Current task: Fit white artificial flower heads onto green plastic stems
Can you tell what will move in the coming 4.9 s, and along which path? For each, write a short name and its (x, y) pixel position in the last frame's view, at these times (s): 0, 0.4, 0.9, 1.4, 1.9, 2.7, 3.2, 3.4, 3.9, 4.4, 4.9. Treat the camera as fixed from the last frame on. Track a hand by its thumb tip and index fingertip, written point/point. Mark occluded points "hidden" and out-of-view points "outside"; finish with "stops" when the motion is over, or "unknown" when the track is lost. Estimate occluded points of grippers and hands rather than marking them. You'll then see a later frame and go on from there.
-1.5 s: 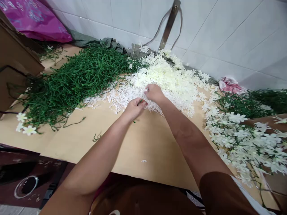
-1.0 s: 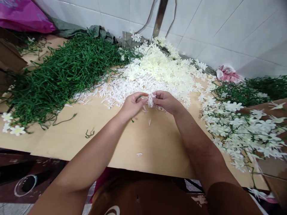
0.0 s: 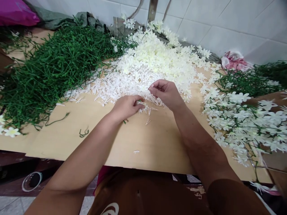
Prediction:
green branched plastic stem: (136, 104) (126, 94) (123, 96) (124, 96) (127, 97) (130, 95) (128, 95) (129, 96) stops
white artificial flower head: (149, 90) (142, 91) (139, 89) (140, 89) (139, 93) (141, 94) stops
left hand: (145, 106)/(144, 103) (139, 91)/(134, 94) (136, 89)/(127, 92) (137, 90)/(126, 92) (142, 93)/(132, 95) (143, 95)/(137, 96) (140, 93)/(138, 92) (140, 94)/(139, 93) (138, 95)/(137, 95) (142, 97)/(139, 96) (137, 99)/(135, 99)
right hand: (146, 88)/(151, 91) (144, 91)/(146, 91) (145, 91)/(145, 92) (146, 89)/(146, 91) (141, 93)/(142, 94) (139, 95)/(143, 92) (141, 93)/(144, 94) (142, 93)/(144, 95) (142, 94)/(144, 97) stops

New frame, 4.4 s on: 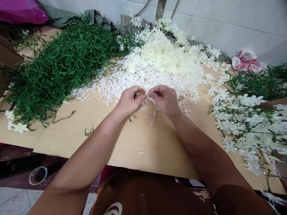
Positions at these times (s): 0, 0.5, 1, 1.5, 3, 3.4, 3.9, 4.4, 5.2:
green branched plastic stem: (135, 96) (136, 97) (134, 94) (135, 95) (131, 93) (135, 101) (138, 103) (138, 104) (137, 107)
white artificial flower head: (147, 96) (146, 95) (147, 95) (147, 94) (149, 89) (151, 93) (149, 94) (146, 97) (145, 102)
left hand: (148, 97)/(145, 96) (143, 99)/(141, 98) (147, 94)/(144, 94) (144, 96)/(144, 96) (138, 94)/(136, 95) (137, 90)/(141, 97) (148, 94)/(145, 103) (146, 97)/(141, 104) (143, 104)/(140, 109)
right hand: (147, 93)/(150, 96) (147, 94)/(149, 97) (149, 94)/(150, 97) (150, 94)/(150, 97) (151, 90)/(155, 92) (152, 92)/(155, 94) (151, 94)/(154, 95) (143, 99)/(150, 98) (141, 104)/(148, 104)

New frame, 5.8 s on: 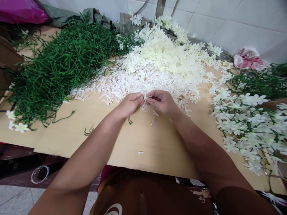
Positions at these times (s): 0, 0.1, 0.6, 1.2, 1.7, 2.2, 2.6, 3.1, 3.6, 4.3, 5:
green branched plastic stem: (137, 105) (137, 106) (138, 107) (138, 106) (138, 107) (141, 106) (151, 91) (128, 91) (130, 94) (132, 94) (134, 96)
white artificial flower head: (145, 97) (146, 98) (148, 100) (148, 100) (148, 102) (149, 97) (165, 84) (148, 100) (122, 118) (125, 117) (125, 119)
left hand: (145, 98)/(140, 105) (145, 98)/(140, 105) (148, 102)/(140, 108) (152, 101)/(140, 106) (151, 104)/(141, 109) (151, 97)/(146, 105) (154, 100)/(153, 94) (126, 76)/(131, 81) (137, 96)/(136, 93) (139, 94)/(138, 96) (140, 94)/(138, 96)
right hand: (144, 101)/(146, 99) (145, 101)/(148, 99) (145, 105)/(150, 102) (147, 102)/(149, 101) (146, 106)/(149, 102) (147, 98)/(151, 97) (162, 85)/(168, 86) (149, 104)/(152, 102) (155, 110)/(153, 112) (145, 110)/(144, 108) (151, 92)/(157, 90)

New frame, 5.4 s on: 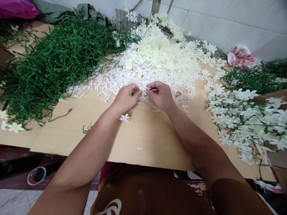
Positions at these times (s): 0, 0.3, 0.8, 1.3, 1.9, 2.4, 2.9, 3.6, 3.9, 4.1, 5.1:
left hand: (141, 92)/(138, 96) (141, 93)/(140, 95) (143, 93)/(144, 92) (144, 91)/(144, 93) (151, 97)/(142, 94) (147, 91)/(141, 89) (148, 92)/(140, 91) (148, 93)/(141, 90) (147, 93)/(141, 91) (148, 94)/(142, 91) (149, 93)/(142, 95)
right hand: (145, 90)/(147, 89) (143, 91)/(145, 91) (148, 90)/(154, 89) (145, 90)/(150, 90) (144, 96)/(148, 93) (147, 90)/(150, 90) (145, 90)/(149, 92) (148, 91)/(150, 93) (148, 90)/(150, 93) (148, 91)/(150, 93) (144, 95)/(146, 92)

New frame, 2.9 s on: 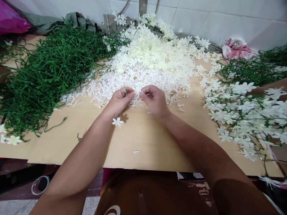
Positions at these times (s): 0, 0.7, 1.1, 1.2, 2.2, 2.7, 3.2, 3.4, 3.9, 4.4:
green branched plastic stem: (126, 94) (126, 93) (126, 94) (126, 94) (127, 94) (131, 97) (135, 100) (134, 100) (134, 100) (132, 103)
white artificial flower head: (138, 93) (137, 91) (138, 92) (138, 92) (136, 93) (142, 92) (143, 95) (143, 96) (142, 96) (140, 99)
left hand: (139, 94)/(132, 94) (139, 95)/(133, 93) (138, 96)/(133, 94) (139, 96)/(134, 94) (140, 96)/(134, 98) (139, 101)/(138, 101) (141, 96)/(136, 105) (140, 95)/(135, 105) (141, 95)/(134, 105) (142, 98)/(131, 107)
right hand: (136, 93)/(142, 95) (139, 93)/(142, 95) (139, 93)/(142, 95) (139, 93)/(141, 95) (135, 98)/(137, 95) (138, 96)/(144, 95) (142, 95)/(145, 96) (142, 95)/(145, 97) (141, 96)/(145, 97) (137, 102)/(144, 100)

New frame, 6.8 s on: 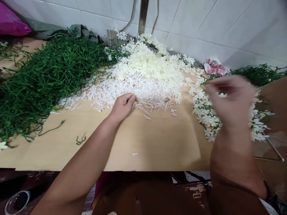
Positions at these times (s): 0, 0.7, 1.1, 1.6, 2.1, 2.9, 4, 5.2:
white artificial flower head: hidden hidden hidden (133, 87) (132, 92) (131, 94) (129, 97) (127, 92)
left hand: (136, 96)/(137, 102) (131, 94)/(133, 100) (129, 95)/(132, 101) (129, 93)/(129, 89) (128, 94)/(126, 95) (131, 94)/(128, 94) (128, 94)/(127, 98) (127, 93)/(127, 90)
right hand: (208, 88)/(203, 87) (146, 86)/(146, 87) (121, 80)/(118, 77) (130, 87)/(136, 90) (132, 92)/(138, 94) (132, 93)/(136, 97) (128, 97)/(135, 97) (144, 89)/(146, 89)

